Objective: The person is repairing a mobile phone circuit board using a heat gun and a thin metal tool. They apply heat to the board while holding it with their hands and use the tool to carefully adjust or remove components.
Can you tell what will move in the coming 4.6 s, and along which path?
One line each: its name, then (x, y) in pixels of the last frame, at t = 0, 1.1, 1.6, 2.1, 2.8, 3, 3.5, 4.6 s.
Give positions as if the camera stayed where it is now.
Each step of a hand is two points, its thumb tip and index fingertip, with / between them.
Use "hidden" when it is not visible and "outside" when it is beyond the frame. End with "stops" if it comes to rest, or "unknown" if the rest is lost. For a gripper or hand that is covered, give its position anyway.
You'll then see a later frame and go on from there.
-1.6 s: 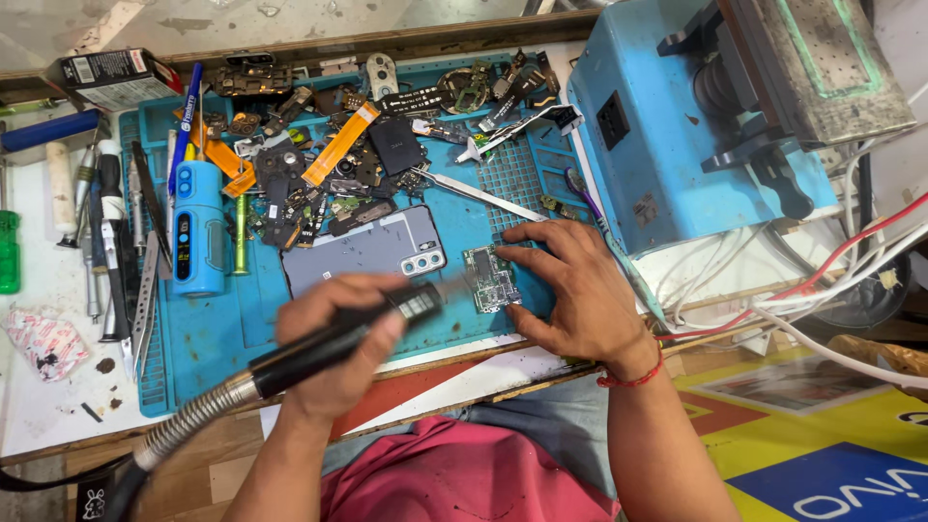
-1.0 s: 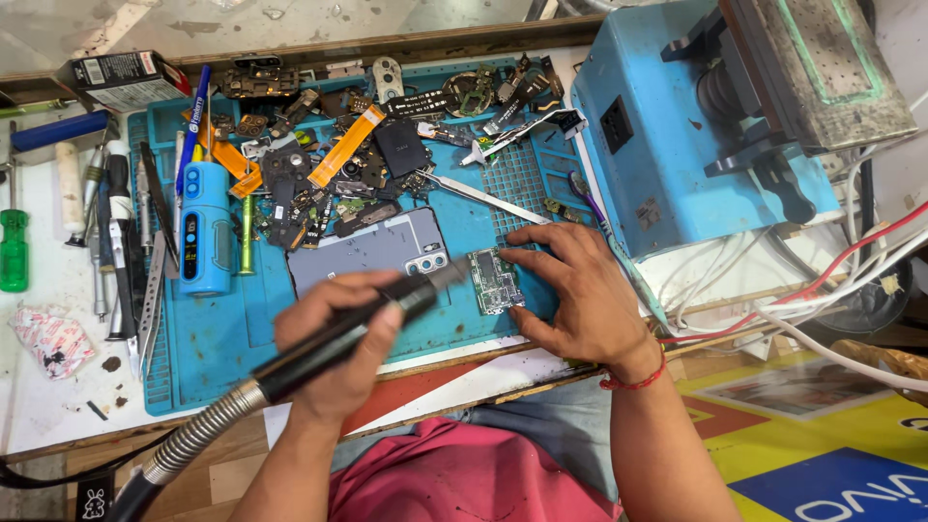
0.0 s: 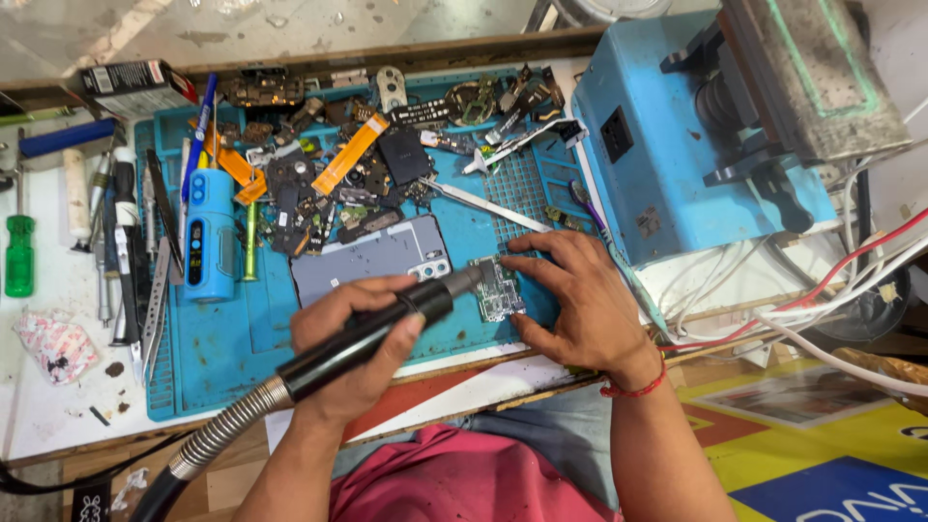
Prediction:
left hand: (418, 320)/(393, 307) (417, 327)/(393, 316) (414, 327)/(394, 312) (415, 329)/(394, 313) (417, 339)/(395, 321) (404, 328)/(381, 314) (413, 339)/(391, 321) (404, 314)/(383, 297)

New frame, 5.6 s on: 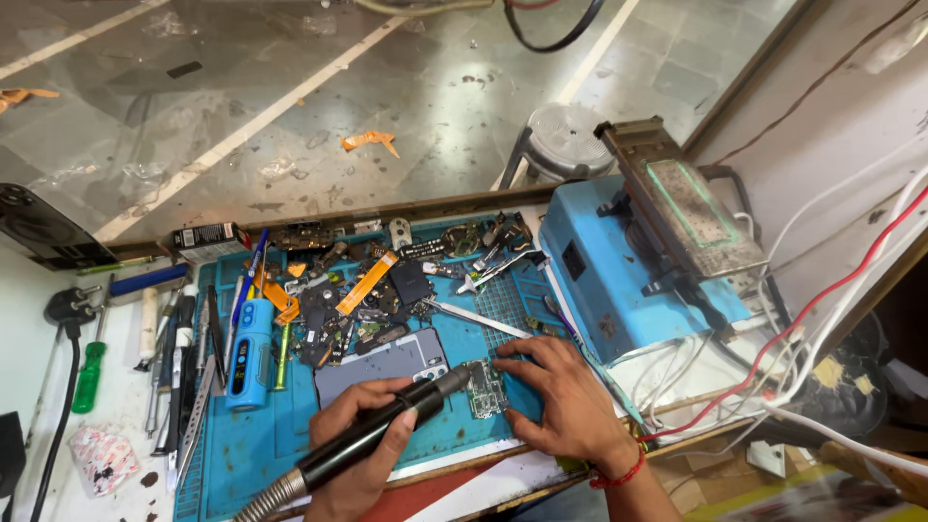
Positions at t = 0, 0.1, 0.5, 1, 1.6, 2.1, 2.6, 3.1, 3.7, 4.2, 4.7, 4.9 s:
black hot air gun with hose: (371, 435) (372, 447) (364, 439) (360, 437) (372, 452) (374, 451) (369, 451) (367, 451) (367, 451) (366, 451) (362, 448) (373, 461)
left hand: (410, 416)/(394, 410) (414, 425)/(397, 418) (406, 417)/(389, 409) (402, 414)/(384, 404) (416, 439)/(400, 426) (418, 438)/(401, 424) (414, 439)/(398, 425) (414, 435)/(398, 422) (412, 434)/(393, 424) (413, 433)/(394, 423) (405, 428)/(390, 420) (418, 447)/(399, 432)

